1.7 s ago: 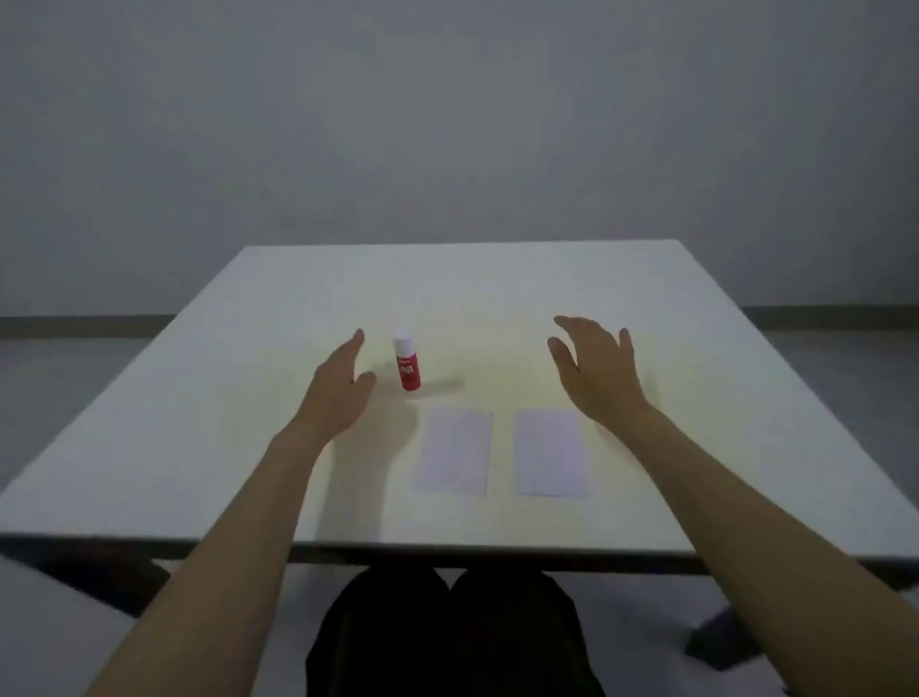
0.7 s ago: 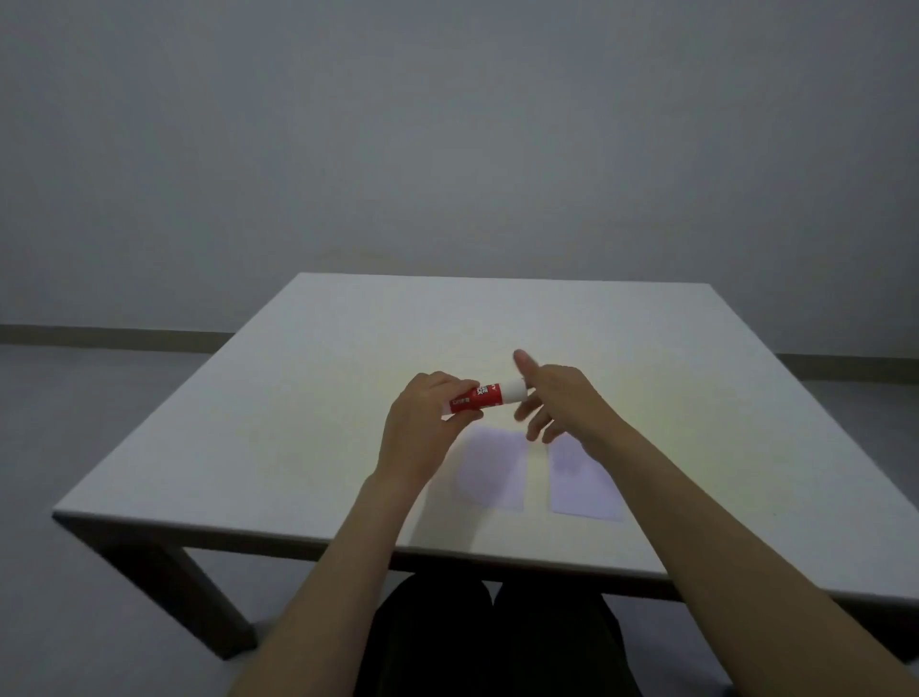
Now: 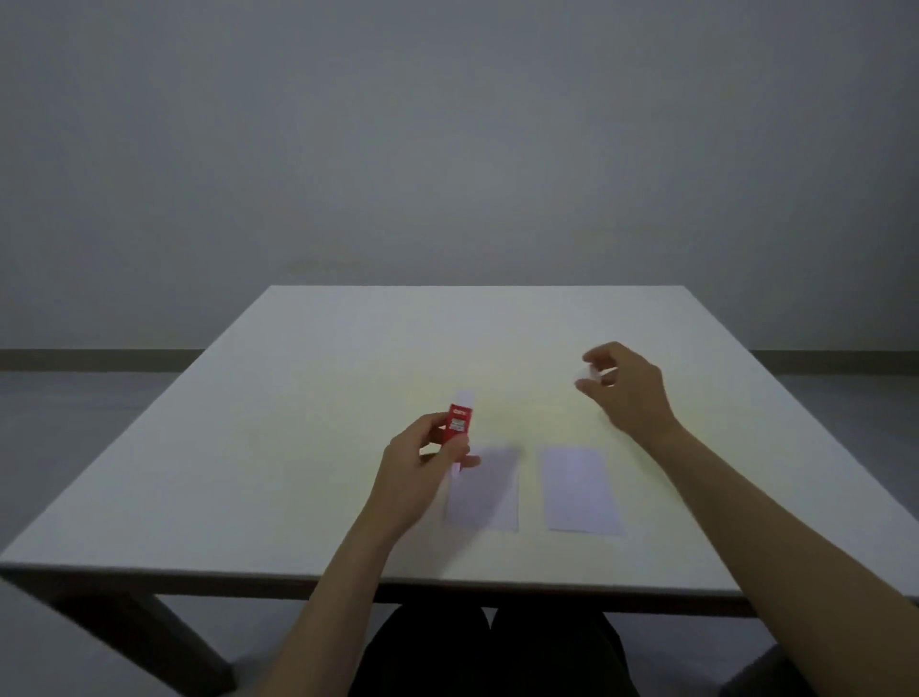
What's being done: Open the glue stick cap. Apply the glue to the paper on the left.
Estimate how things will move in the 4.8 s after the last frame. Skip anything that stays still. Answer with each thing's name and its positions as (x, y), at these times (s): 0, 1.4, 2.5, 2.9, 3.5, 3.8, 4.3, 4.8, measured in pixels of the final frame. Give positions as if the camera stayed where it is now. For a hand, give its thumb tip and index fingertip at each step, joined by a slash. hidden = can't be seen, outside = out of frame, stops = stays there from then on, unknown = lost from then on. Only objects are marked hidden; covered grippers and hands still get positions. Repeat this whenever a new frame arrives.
red glue stick: (457, 425) (491, 430) (534, 416) (494, 434) (502, 433) (489, 478) (511, 480) (539, 477)
white glue stick cap: (596, 374) (619, 411) stops
left hand: (461, 432)/(467, 424) (495, 417)/(501, 402) (440, 470)/(450, 424) (459, 506)/(460, 438) stops
right hand: (581, 382)/(585, 363) (521, 423)/(510, 469) (544, 413)/(534, 411) (495, 434)/(493, 428) (505, 433)/(501, 428) (491, 480)/(485, 475) (514, 482)/(506, 479) (542, 475)/(533, 475)

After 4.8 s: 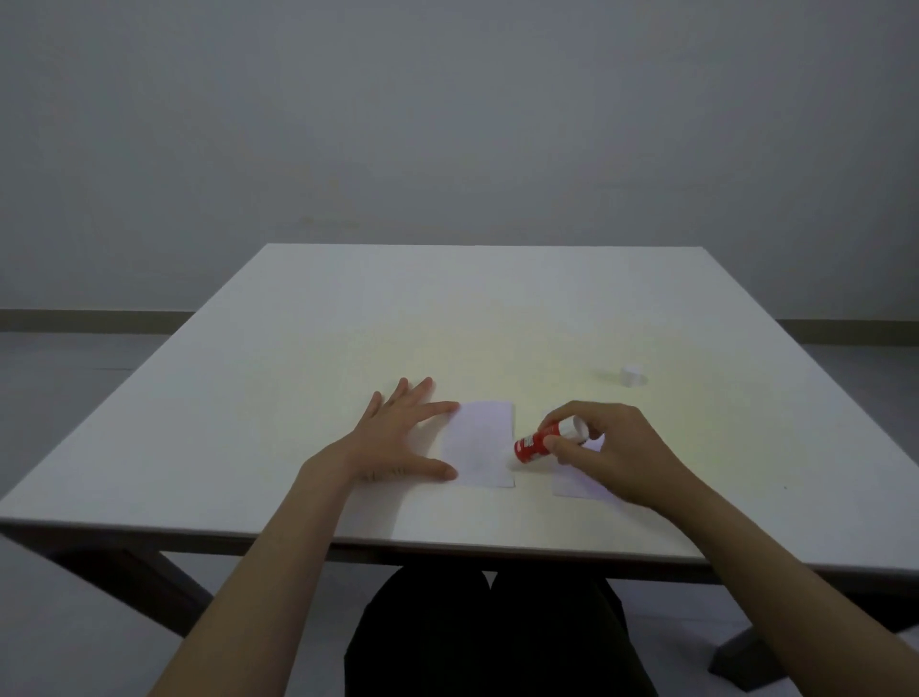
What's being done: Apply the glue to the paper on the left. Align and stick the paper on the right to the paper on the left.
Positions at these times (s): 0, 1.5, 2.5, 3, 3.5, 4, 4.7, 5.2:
red glue stick: (546, 441) (414, 340) (417, 357) stops
pale paper slip with printed logo: (480, 444) (480, 444) (474, 428) (469, 458) (475, 416) (566, 387) (597, 443) (596, 447)
left hand: (455, 471)/(458, 400) (411, 325)/(405, 329) (430, 354)/(380, 313) (403, 364)/(348, 332) (430, 391)/(437, 404) (519, 387)/(528, 392) (543, 439)/(550, 447) (542, 443)/(548, 452)
right hand: (549, 440)/(540, 439) (504, 423)/(504, 408) (473, 516)/(472, 521) (417, 583)/(458, 554) (510, 427)/(512, 439) (608, 420)/(605, 423) (624, 447)/(632, 463) (624, 452)/(627, 465)

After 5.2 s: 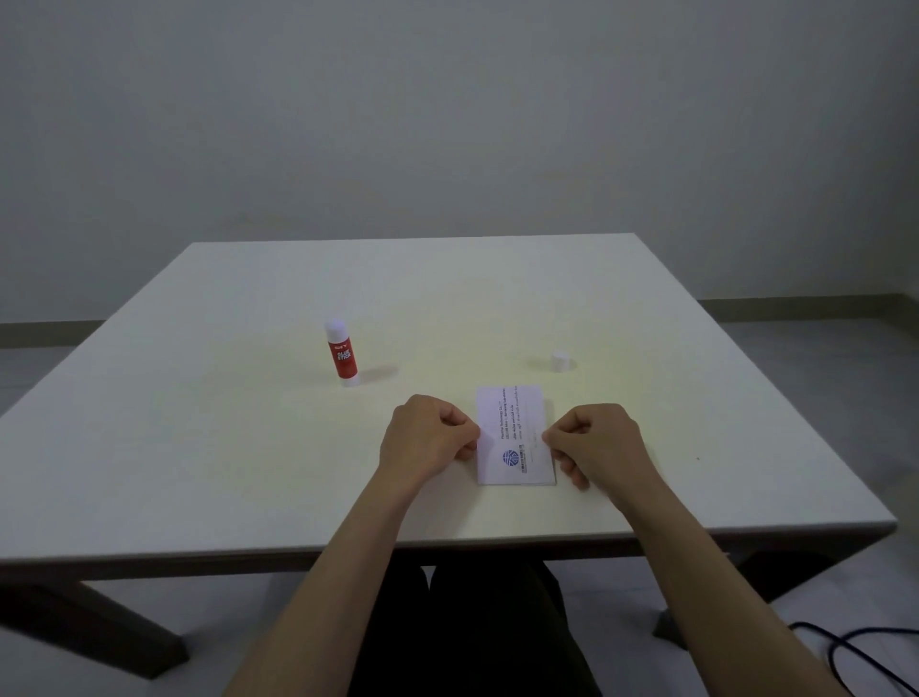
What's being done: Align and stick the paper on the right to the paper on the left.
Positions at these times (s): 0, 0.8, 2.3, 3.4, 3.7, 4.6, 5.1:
pale paper slip with printed logo: (514, 434) (517, 442) (463, 446) (449, 452) (451, 450) (446, 440) (450, 438)
left hand: (470, 433)/(476, 442) (491, 425)/(483, 390) (444, 470)/(444, 398) (430, 442)/(441, 387) (430, 403)/(436, 385) (444, 389)/(450, 370) (446, 387)/(447, 372)
right hand: (551, 436)/(553, 449) (554, 437)/(569, 426) (532, 438)/(502, 409) (498, 426)/(475, 406) stops

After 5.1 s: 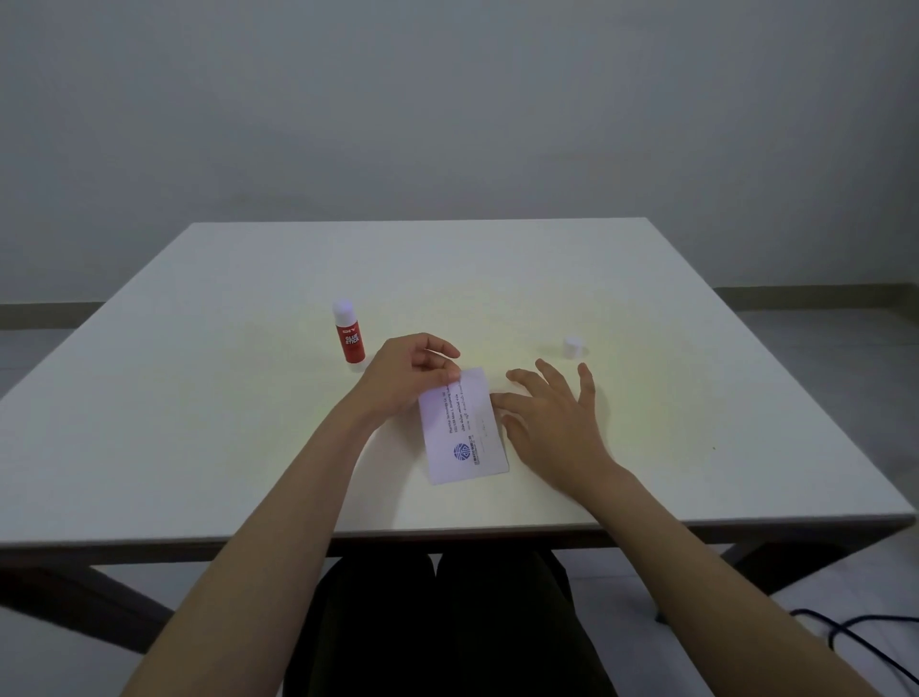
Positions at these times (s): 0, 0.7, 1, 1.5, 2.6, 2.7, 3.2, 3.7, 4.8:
left hand: (456, 373)/(457, 357) (458, 385)/(459, 362) (456, 387)/(459, 364) (422, 401)/(425, 378) (429, 450)/(421, 390) (433, 452)/(421, 382) (444, 464)/(435, 386) stops
right hand: (507, 407)/(486, 395) (514, 410)/(498, 384) (512, 411)/(482, 384) (509, 411)/(480, 390) (512, 421)/(498, 395) (505, 419)/(483, 384) (467, 458)/(437, 412) (481, 421)/(457, 377) (478, 425)/(459, 376)

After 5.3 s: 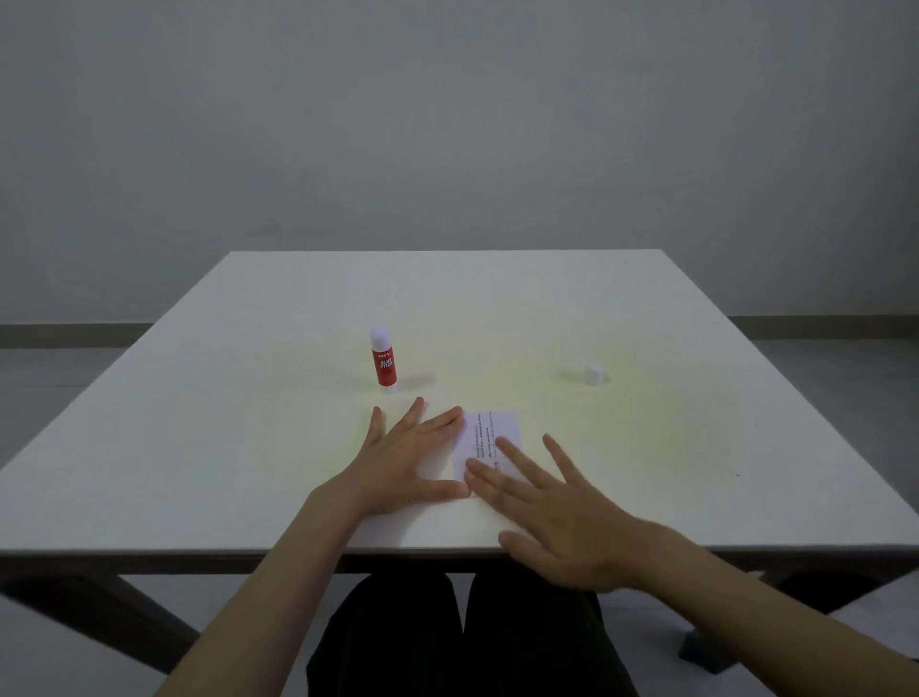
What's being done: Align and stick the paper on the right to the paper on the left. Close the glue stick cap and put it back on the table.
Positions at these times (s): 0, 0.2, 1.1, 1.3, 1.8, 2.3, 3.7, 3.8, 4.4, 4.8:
red glue stick: (385, 364) (385, 364) (385, 364) (385, 364) (385, 364) (385, 364) (526, 400) (520, 400) (511, 414) (507, 413)
left hand: (469, 484)/(463, 407) (468, 485)/(462, 408) (470, 485)/(462, 405) (469, 485)/(461, 406) (469, 485)/(462, 406) (467, 471)/(458, 402) (521, 376)/(517, 362) (517, 376)/(518, 363) (507, 388)/(503, 369) (504, 390)/(492, 379)
right hand: (498, 525)/(466, 464) (531, 456)/(506, 410) (483, 487)/(457, 436) (495, 470)/(479, 417) (514, 498)/(486, 445) (521, 475)/(507, 420) (516, 424)/(529, 412) (553, 396)/(492, 433) (550, 405)/(479, 443) (493, 440)/(521, 429)

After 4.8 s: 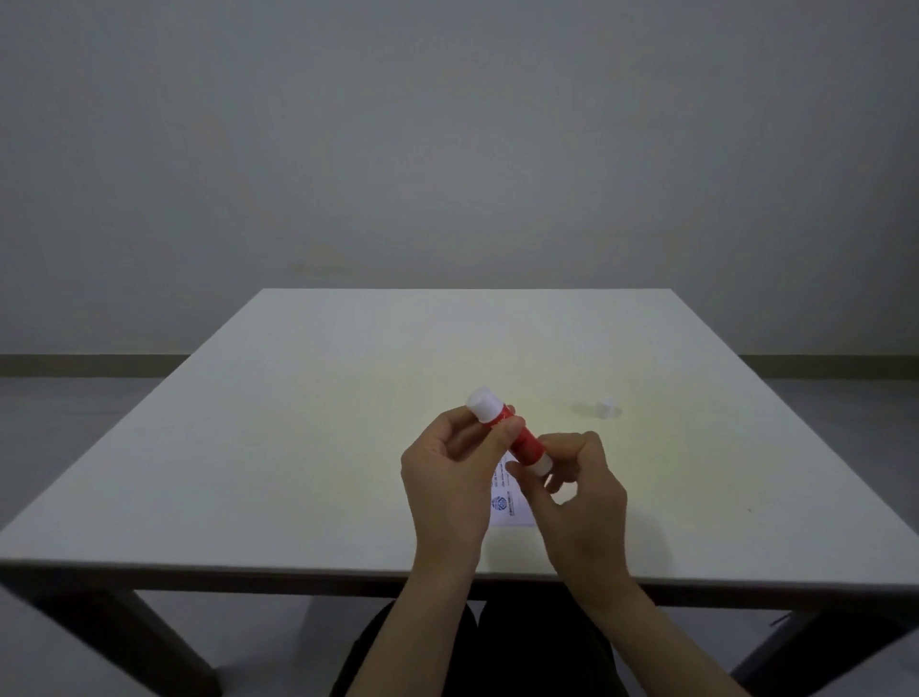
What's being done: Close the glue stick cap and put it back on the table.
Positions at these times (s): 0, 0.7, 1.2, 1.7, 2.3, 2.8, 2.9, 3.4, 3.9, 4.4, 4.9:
red glue stick: (517, 437) (437, 436) (435, 446) (432, 450) (404, 386) (418, 402) (418, 402) (405, 410) (405, 410) (405, 410) (423, 372)
white glue stick cap: (607, 408) (541, 410) (472, 412) (464, 425) (400, 364) (413, 380) (413, 381) (412, 429) (412, 429) (412, 429) (419, 347)
left hand: (515, 417)/(504, 406) (454, 429)/(451, 399) (455, 450)/(459, 410) (463, 454)/(456, 424) (421, 382)/(395, 377) (434, 404)/(405, 396) (435, 408)/(407, 400) (416, 314)/(365, 286) (392, 126)/(359, 83) (401, 346)/(365, 361) (422, 385)/(415, 393)
right hand: (505, 466)/(531, 455) (571, 411)/(566, 399) (473, 408)/(452, 386) (454, 414)/(477, 421) (502, 436)/(498, 447) (514, 438)/(508, 450) (513, 442)/(510, 454) (556, 315)/(559, 304) (576, 85)/(587, 75) (553, 219)/(558, 200) (576, 275)/(582, 249)

